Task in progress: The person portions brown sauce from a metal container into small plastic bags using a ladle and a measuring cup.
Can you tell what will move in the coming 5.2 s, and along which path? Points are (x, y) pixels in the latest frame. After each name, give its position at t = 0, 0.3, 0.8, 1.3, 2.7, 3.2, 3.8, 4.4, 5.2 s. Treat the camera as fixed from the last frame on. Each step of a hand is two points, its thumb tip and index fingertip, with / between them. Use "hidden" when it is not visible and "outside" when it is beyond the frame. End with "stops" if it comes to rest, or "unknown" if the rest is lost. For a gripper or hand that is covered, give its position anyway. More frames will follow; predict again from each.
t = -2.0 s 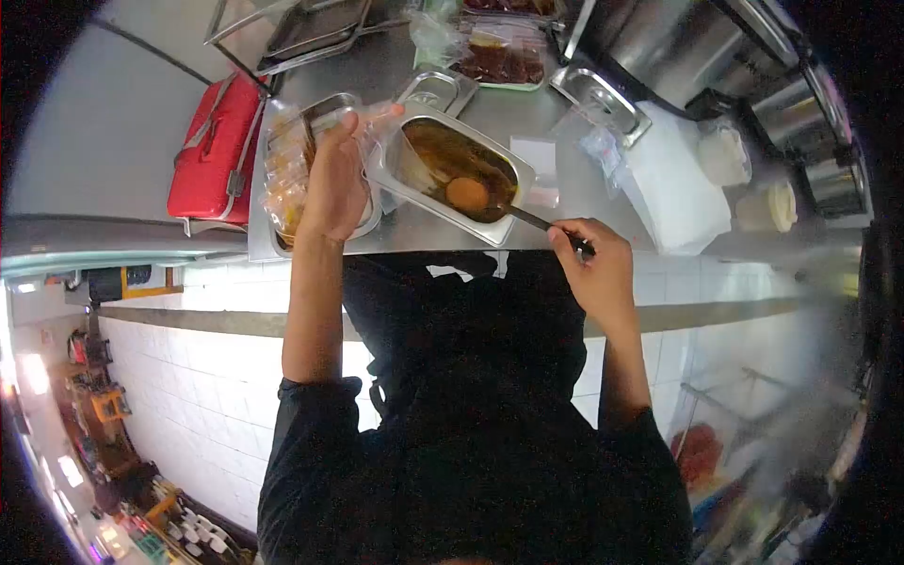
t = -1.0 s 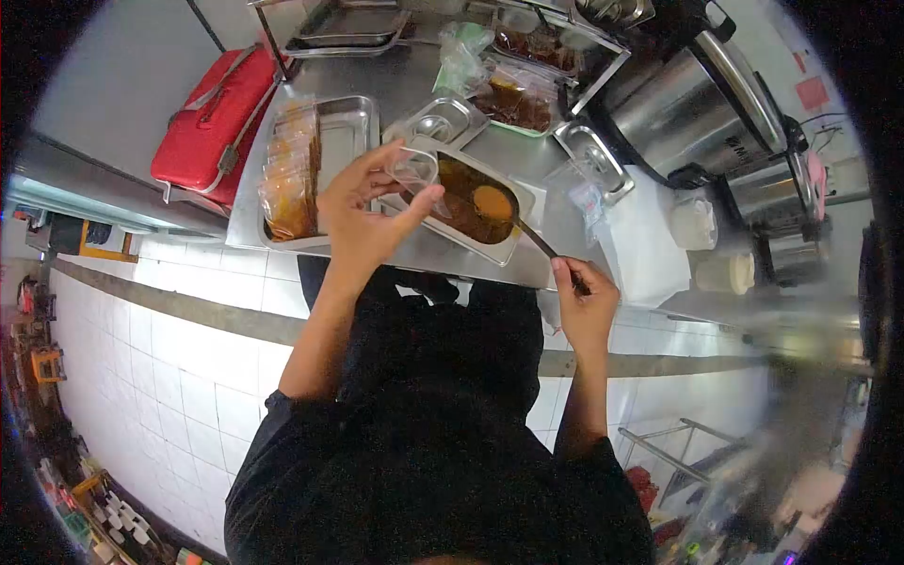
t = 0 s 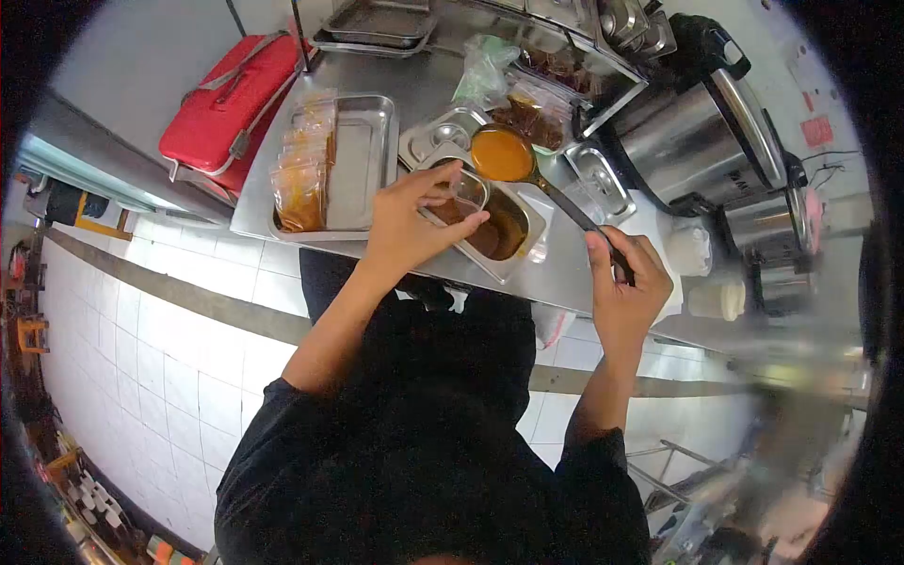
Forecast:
black ladle: (545, 186) (538, 189) (537, 189) (533, 191) hidden (524, 217) stops
small clear zip bag: (460, 196) (458, 194) (457, 195) (460, 193) (469, 326) (492, 375) (302, 213) (293, 198) (300, 195)
left hand: (477, 217)/(457, 164) (477, 216)/(453, 163) (476, 211)/(457, 160) (477, 210)/(457, 158) (438, 363)/(440, 354) (474, 382)/(480, 368) (276, 187)/(283, 188) (322, 239)/(301, 223) (319, 251)/(307, 232)
right hand: (588, 238)/(599, 230) (580, 238)/(592, 228) (574, 235)/(588, 224) (580, 236)/(589, 225) (460, 342)/(462, 318) (512, 368)/(507, 369) (483, 352)/(487, 331) (461, 341)/(468, 320) (553, 261)/(560, 256)

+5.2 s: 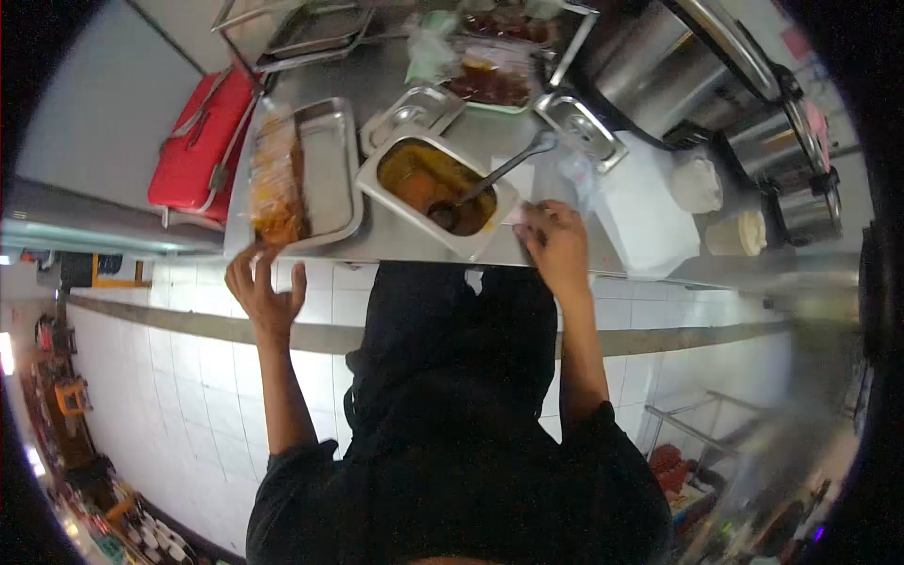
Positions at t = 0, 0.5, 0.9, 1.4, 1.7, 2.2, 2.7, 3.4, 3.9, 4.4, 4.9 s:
small clear zip bag: (517, 212) (526, 244) (506, 297) (461, 302) (451, 302) (459, 310) (446, 293) (430, 324) (441, 325) (422, 316) (428, 311)
left hand: (297, 261)/(280, 246) (479, 321)/(473, 311) (490, 319)/(492, 312) (459, 329)/(460, 323) (455, 338)/(453, 336) (454, 333)/(450, 338) (438, 313)/(433, 325) (432, 343)/(430, 286) (457, 338)/(454, 290) (438, 325)/(431, 286) (441, 320)/(427, 273)
right hand: (537, 222)/(543, 214) (536, 247)/(552, 249) (505, 323)/(512, 327) (452, 347)/(464, 319) (462, 341)/(461, 328) (451, 337)/(463, 333) (447, 333)/(447, 318) (456, 346)/(445, 334) (462, 341)/(462, 335) (448, 327)/(445, 316) (451, 326)/(456, 314)

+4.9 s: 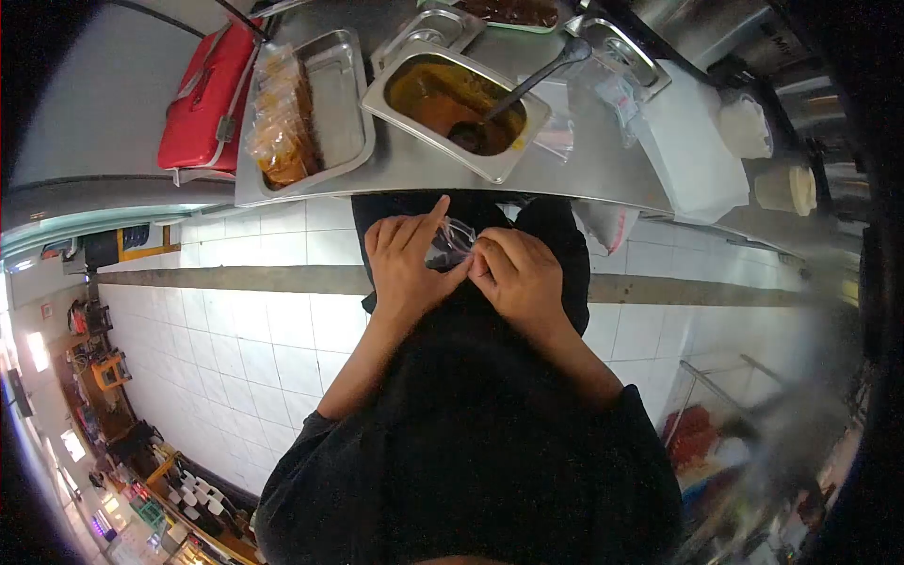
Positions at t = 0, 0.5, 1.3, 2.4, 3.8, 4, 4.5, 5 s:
black ladle: (514, 95) (514, 95) (511, 114) (496, 110) (526, 132) (547, 118) (533, 141) (538, 104)
metal sauce container: (455, 107) (455, 107) (455, 107) (491, 96) (508, 100) (514, 101) (491, 98) (454, 91)
small clear zip bag: (451, 243) (449, 244) (350, 95) (425, 39) (447, 36) (447, 39) (415, 33) (357, 50)
left hand: (467, 253)/(448, 200) (471, 258)/(448, 197) (345, 85)/(356, 52) (430, 17)/(471, 15) (469, 18)/(504, 14) (477, 26)/(515, 22) (417, 8)/(465, 9) (342, 36)/(392, 21)
right hand: (478, 260)/(482, 246) (469, 269)/(474, 253) (534, 94)/(540, 75) (528, 155)/(524, 131) (554, 166)/(541, 141) (576, 171)/(569, 142) (571, 163)/(568, 146) (586, 140)/(585, 127)

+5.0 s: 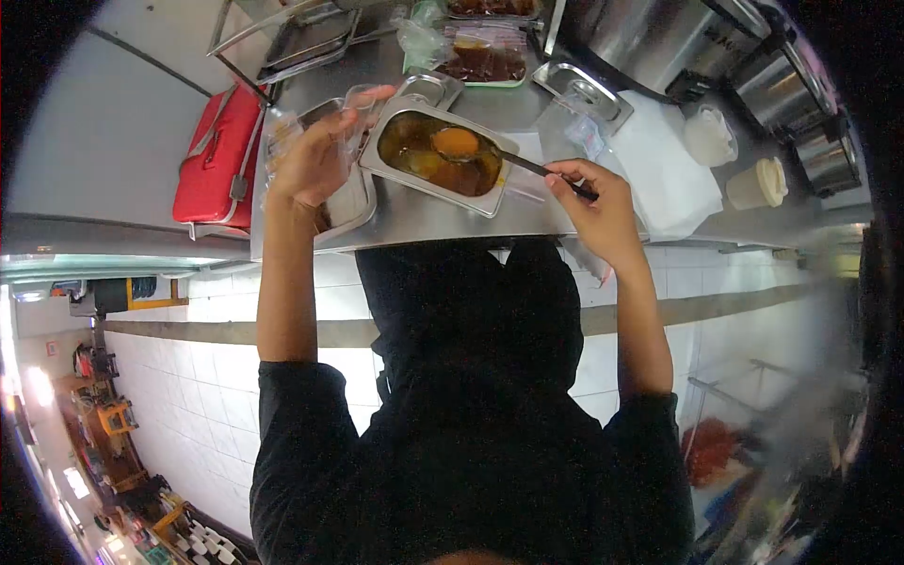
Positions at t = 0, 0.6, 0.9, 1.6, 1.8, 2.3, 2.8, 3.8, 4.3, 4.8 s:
black ladle: (508, 157) (498, 167) (507, 150) (456, 77) (453, 84) (444, 94) (448, 98) (467, 148) stops
metal sauce container: (438, 155) (417, 159) stops
small clear zip bag: (359, 124) (320, 143) (355, 146) (371, 139) (368, 142) (373, 139) (373, 138) (403, 207) (440, 235) (447, 239)
left hand: (347, 114)/(384, 96) (365, 149)/(319, 105) (392, 146)/(348, 113) (410, 143)/(365, 113) (407, 142)/(359, 112) (403, 139)/(356, 121) (405, 137)/(354, 118) (397, 217)/(378, 166) (411, 219)/(419, 210) (434, 227)/(435, 220)
right hand: (551, 182)/(550, 170) (527, 186)/(531, 176) (540, 175)/(543, 169) (494, 106)/(501, 88) (488, 109)/(493, 90) (484, 117)/(482, 96) (489, 120)/(480, 102) (431, 204)/(429, 187) (471, 230)/(459, 230) (474, 215)/(462, 219)

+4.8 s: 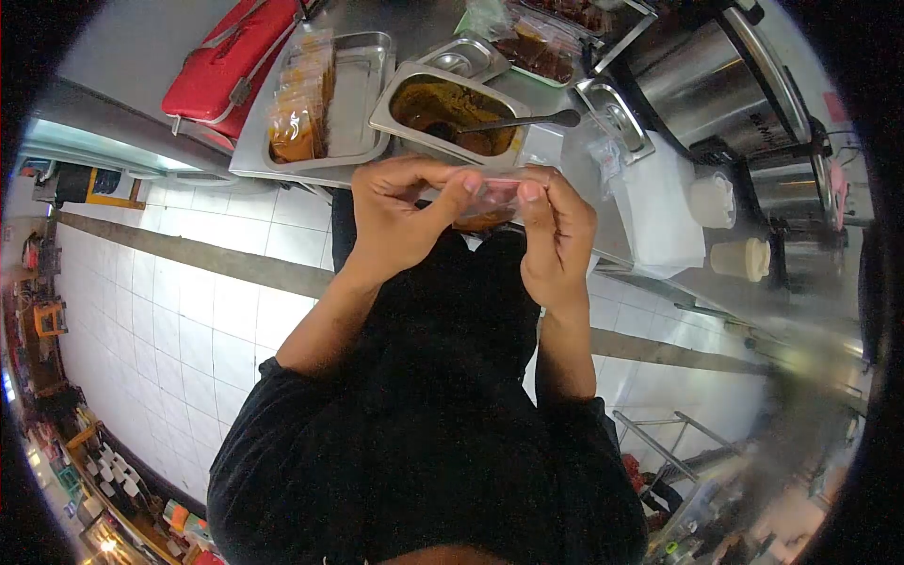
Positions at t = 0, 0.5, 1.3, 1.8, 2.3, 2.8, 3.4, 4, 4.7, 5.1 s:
small clear zip bag: (492, 199) (485, 199) (291, 137) (285, 123) (285, 130) (293, 120) stops
small clear zip bag: hidden hidden hidden hidden hidden (541, 159) (485, 234) (489, 231) (459, 231) (458, 237)
left hand: (469, 185)/(469, 179) (486, 196)/(485, 186) (231, 168)/(229, 154) (275, 156)/(268, 147) (281, 163)/(267, 155) (333, 141)/(302, 94) (480, 243)/(485, 231) (473, 237)/(478, 229) (448, 245)/(425, 193) (452, 266)/(439, 216)
right hand: (519, 186)/(501, 187) (511, 192)/(503, 191) (293, 103)/(299, 111) (304, 148)/(306, 115) (294, 168)/(295, 151) (560, 178)/(576, 167) (503, 252)/(516, 249) (494, 240)/(535, 219) (446, 273)/(461, 237) (465, 271)/(466, 265)

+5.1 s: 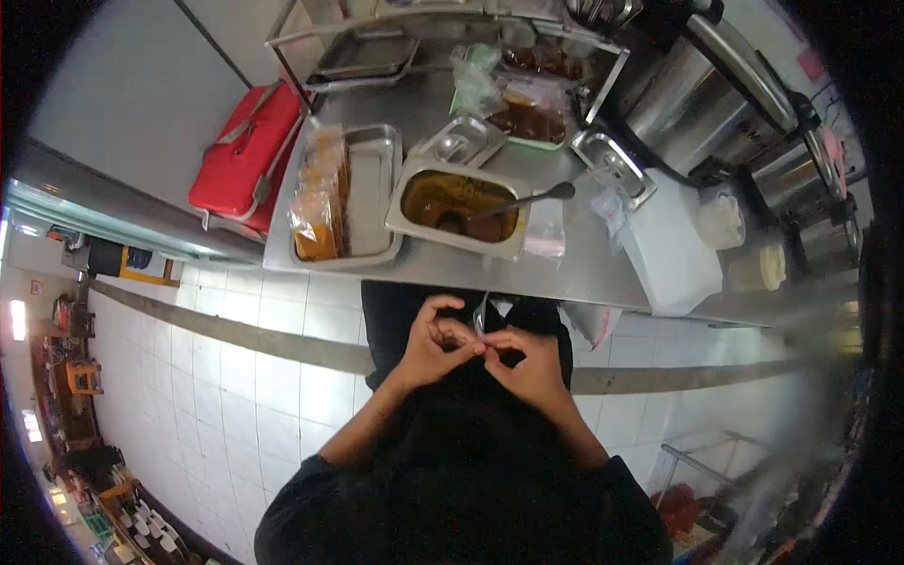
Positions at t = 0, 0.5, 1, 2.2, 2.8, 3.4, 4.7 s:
black ladle: (503, 209) (503, 209) (503, 209) (490, 213) (488, 200) (515, 212) (533, 222)
metal sauce container: (459, 208) (459, 208) (459, 208) (459, 208) (487, 203) (504, 212) (520, 222)
small clear zip bag: (480, 318) (478, 316) (467, 316) (386, 234) (439, 180) (469, 175) (516, 187)
left hand: (477, 346)/(460, 301) (473, 340)/(463, 346) (459, 334)/(451, 338) (372, 206)/(387, 194) (454, 138)/(474, 161) (495, 131)/(507, 157) (571, 171)/(536, 163)
right hand: (489, 350)/(489, 344) (470, 353)/(485, 351) (472, 348)/(477, 326) (525, 215)/(520, 196) (531, 241)/(516, 206) (554, 254)/(542, 221) (564, 268)/(557, 238)

